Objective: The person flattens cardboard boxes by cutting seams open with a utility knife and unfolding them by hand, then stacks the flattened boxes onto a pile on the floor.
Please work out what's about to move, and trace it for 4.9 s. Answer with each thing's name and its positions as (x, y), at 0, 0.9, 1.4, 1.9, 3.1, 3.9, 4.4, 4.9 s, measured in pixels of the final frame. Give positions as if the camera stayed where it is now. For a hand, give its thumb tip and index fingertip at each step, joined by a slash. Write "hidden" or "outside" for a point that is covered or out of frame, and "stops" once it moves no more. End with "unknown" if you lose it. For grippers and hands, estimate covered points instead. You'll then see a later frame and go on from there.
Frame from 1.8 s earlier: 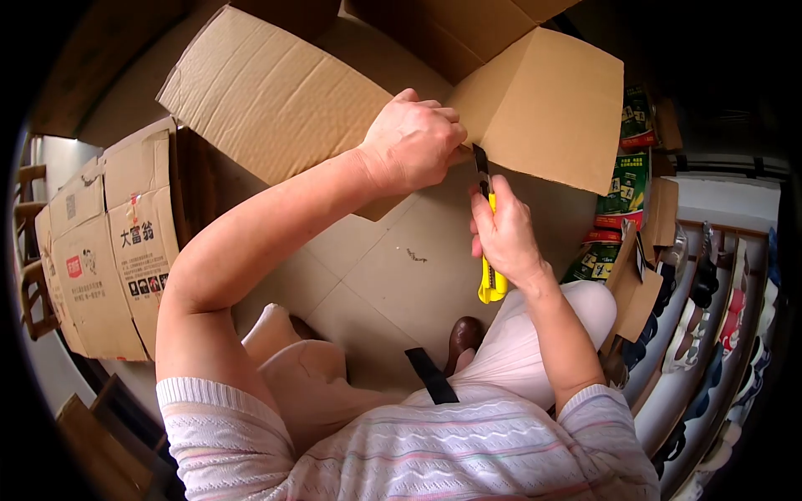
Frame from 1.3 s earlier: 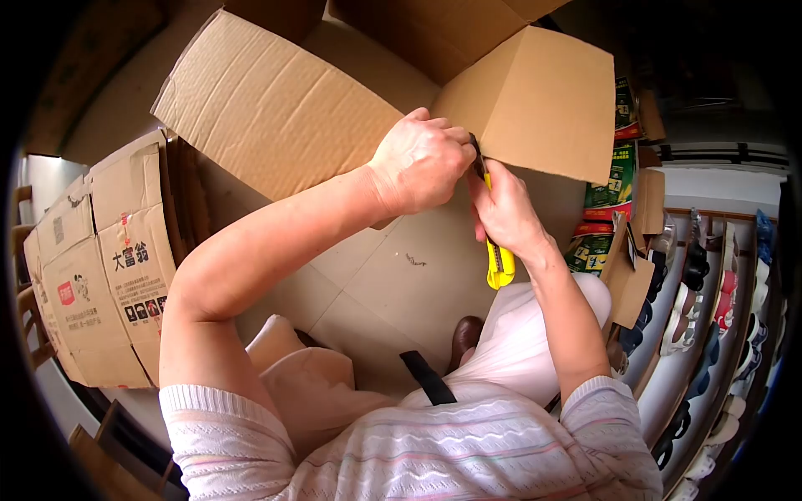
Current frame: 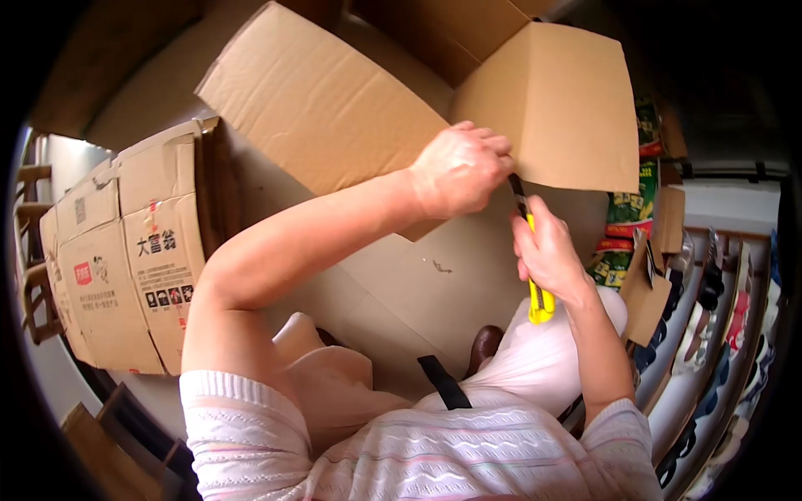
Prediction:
large brown cardboard box: (420, 90) (419, 81) (428, 137) (370, 123) (430, 125) (394, 164) (411, 125) (415, 134)
yellow utility knife: (533, 250) (520, 252) (508, 288) (502, 277) (542, 252) (540, 277) (542, 279) (545, 271)
left hand: (491, 180)/(487, 177) (496, 182)/(492, 180) (440, 235)/(451, 209) (442, 246)/(449, 219) (487, 236)/(479, 203) (474, 266)/(472, 257) (481, 258)/(478, 236) (507, 270)/(505, 237)
right hand: (514, 218)/(522, 224) (505, 213)/(510, 220) (496, 262)/(498, 250) (474, 274)/(481, 250) (563, 182)/(542, 193) (551, 222)/(534, 231) (563, 217)/(540, 229) (568, 209)/(546, 215)

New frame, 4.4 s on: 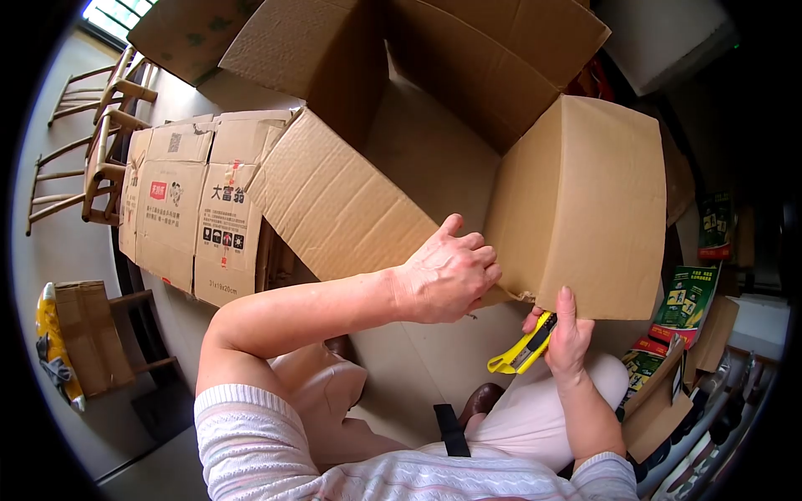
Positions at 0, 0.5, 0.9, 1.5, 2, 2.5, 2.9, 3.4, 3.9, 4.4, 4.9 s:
large brown cardboard box: (445, 163) (448, 172) (458, 169) (541, 257) (494, 225) (451, 171) (442, 149) (443, 198) (451, 177) (454, 156) (465, 141)
yellow utility knife: (528, 343) (533, 336) (541, 335) (549, 331) (555, 322) (558, 298) (565, 301) (588, 287) (571, 298) (559, 323) (517, 356)
left hand: (476, 301)/(478, 279) (498, 322)/(506, 290) (486, 335)/(512, 289) (536, 244)/(544, 232) (547, 189)/(533, 174) (501, 164)/(501, 152) (546, 225)/(556, 141) (508, 380)/(513, 357) (527, 302)/(533, 259) (522, 272)/(528, 261) (523, 254)/(538, 243)
right hand: (569, 287)/(545, 294) (576, 280)/(554, 281) (580, 281)/(559, 282) (585, 271)/(570, 279) (597, 267)/(583, 268) (598, 245)/(580, 252) (608, 243)/(588, 249) (613, 243)/(594, 250) (611, 243)/(593, 246) (587, 270)/(578, 277) (514, 326)/(514, 310)

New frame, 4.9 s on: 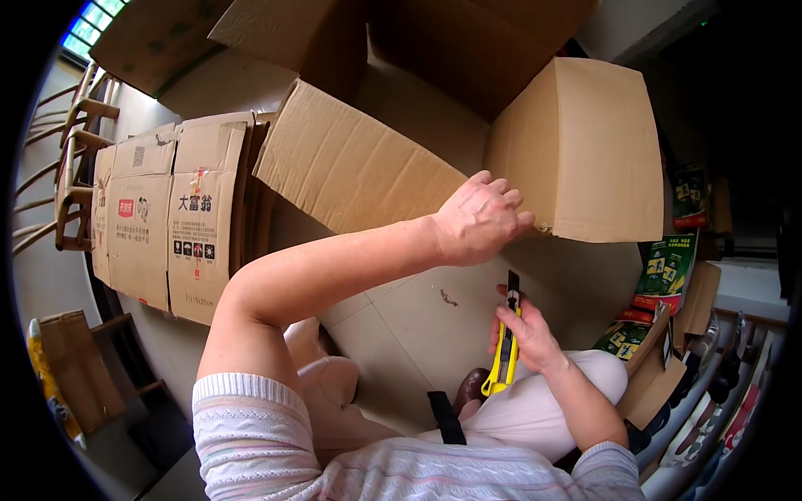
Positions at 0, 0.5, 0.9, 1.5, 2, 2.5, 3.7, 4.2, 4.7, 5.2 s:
large brown cardboard box: (432, 125) (422, 128) (423, 125) (435, 149) (409, 139) (411, 139) (424, 151) (424, 122) (408, 121) (403, 131)
yellow utility knife: (506, 338) (470, 380) (541, 287) (537, 286) (515, 239) (516, 238) (487, 253) (492, 291) (498, 248) (479, 265)
left hand: (502, 234)/(516, 222) (472, 238)/(460, 204) (471, 215)/(472, 211) (495, 220)/(497, 214) (499, 195)/(500, 185) (496, 193)/(499, 184) (480, 205)/(487, 202) (480, 194)/(490, 193) (474, 230)/(471, 219) (460, 235)/(461, 234)
right hand: (499, 308)/(496, 292) (466, 352)/(460, 348) (524, 265)/(532, 262) (527, 258)/(535, 259) (512, 221)/(520, 227) (509, 220)/(519, 223) (480, 235)/(485, 236) (482, 276)/(490, 276) (490, 215)/(510, 207) (479, 218)/(490, 213)

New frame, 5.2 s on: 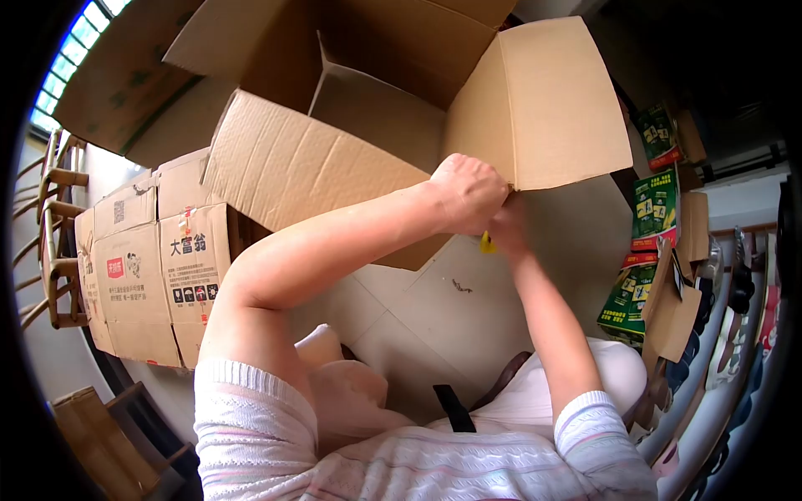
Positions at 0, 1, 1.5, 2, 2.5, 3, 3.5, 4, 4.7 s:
large brown cardboard box: (388, 125) (469, 139) (479, 147) (470, 130) (470, 130) (472, 135) (478, 128) (498, 109) (653, 70)
yellow utility knife: (489, 238) (766, 207) (532, 187) (588, 156) (572, 182) (502, 220) (515, 238) (519, 277) (519, 277)
left hand: (468, 208)/(468, 208) (285, 230)/(297, 225) (394, 60)/(440, 30) (280, 1)/outside (368, 156)/(357, 156) (381, 168)/(376, 178) (388, 152)/(387, 163) (438, 127)/(441, 136) (472, 160)/(464, 168)
right hand: (477, 193)/(486, 187) (755, 161)/(759, 163) (515, 208)/(520, 176) (571, 151)/(574, 147) (564, 184)/(569, 165) (499, 226)/(496, 202) (509, 245)/(515, 227) (470, 200)/(494, 149) unknown

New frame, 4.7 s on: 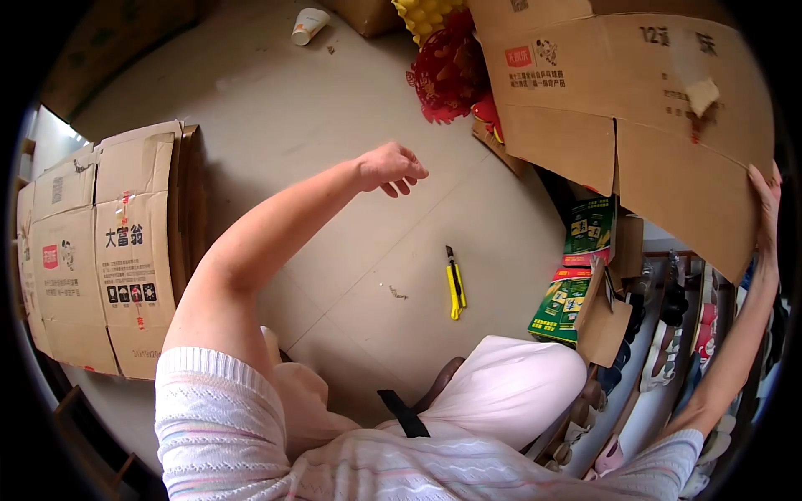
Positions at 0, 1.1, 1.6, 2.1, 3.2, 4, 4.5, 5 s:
large brown cardboard box: (620, 113) (638, 161) (600, 143) (419, 77) (111, 233) (106, 268) stops
left hand: (429, 172)/(419, 178) (446, 78)/(461, 98) unknown
right hand: (755, 169)/(751, 151) (728, 307)/(730, 288) (675, 266)/(667, 253) (618, 161)/(602, 148) (195, 232)/(190, 230) (155, 309)/(165, 318) (156, 299)/(173, 314) (161, 298)/(180, 314)

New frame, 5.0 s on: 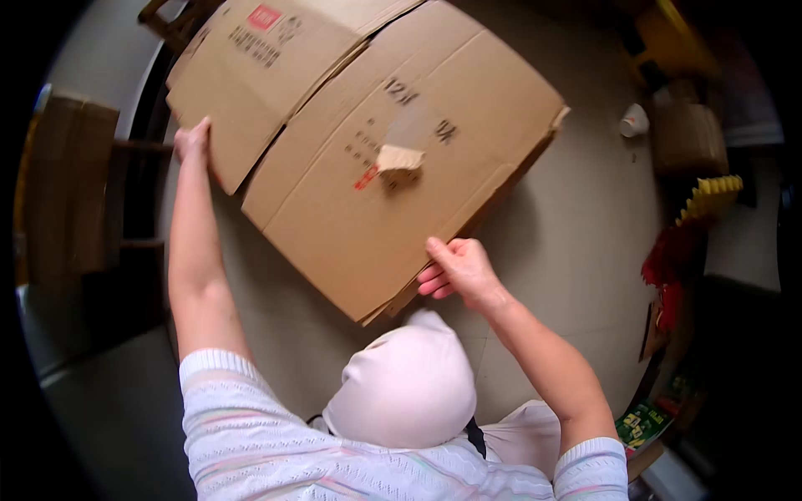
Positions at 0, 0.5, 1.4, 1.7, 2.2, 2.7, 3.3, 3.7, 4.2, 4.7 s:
large brown cardboard box: (351, 125) (333, 162) (457, 160) stops
green printed cardboard box: hidden hidden hidden hidden (633, 435) (633, 435) (633, 435) (635, 435) (631, 430) (642, 355)
left hand: (209, 115)/(196, 118) (362, 100)/(337, 64) (401, 85)/(378, 50) (404, 85)/(382, 48) (460, 112)/(460, 80) (597, 351)/(617, 345) (571, 383)/(589, 366) (574, 390)/(589, 369) (560, 410)/(571, 385) (565, 426)/(580, 400)
right hand: (432, 236)/(429, 262) (430, 233)/(432, 262) (573, 327)/(571, 334) (566, 346)/(562, 352) (567, 381)/(563, 385) (567, 404)/(564, 401) (627, 391)/(625, 385) (629, 445)/(641, 453) (641, 457)/(636, 455) (672, 443)/(678, 437)

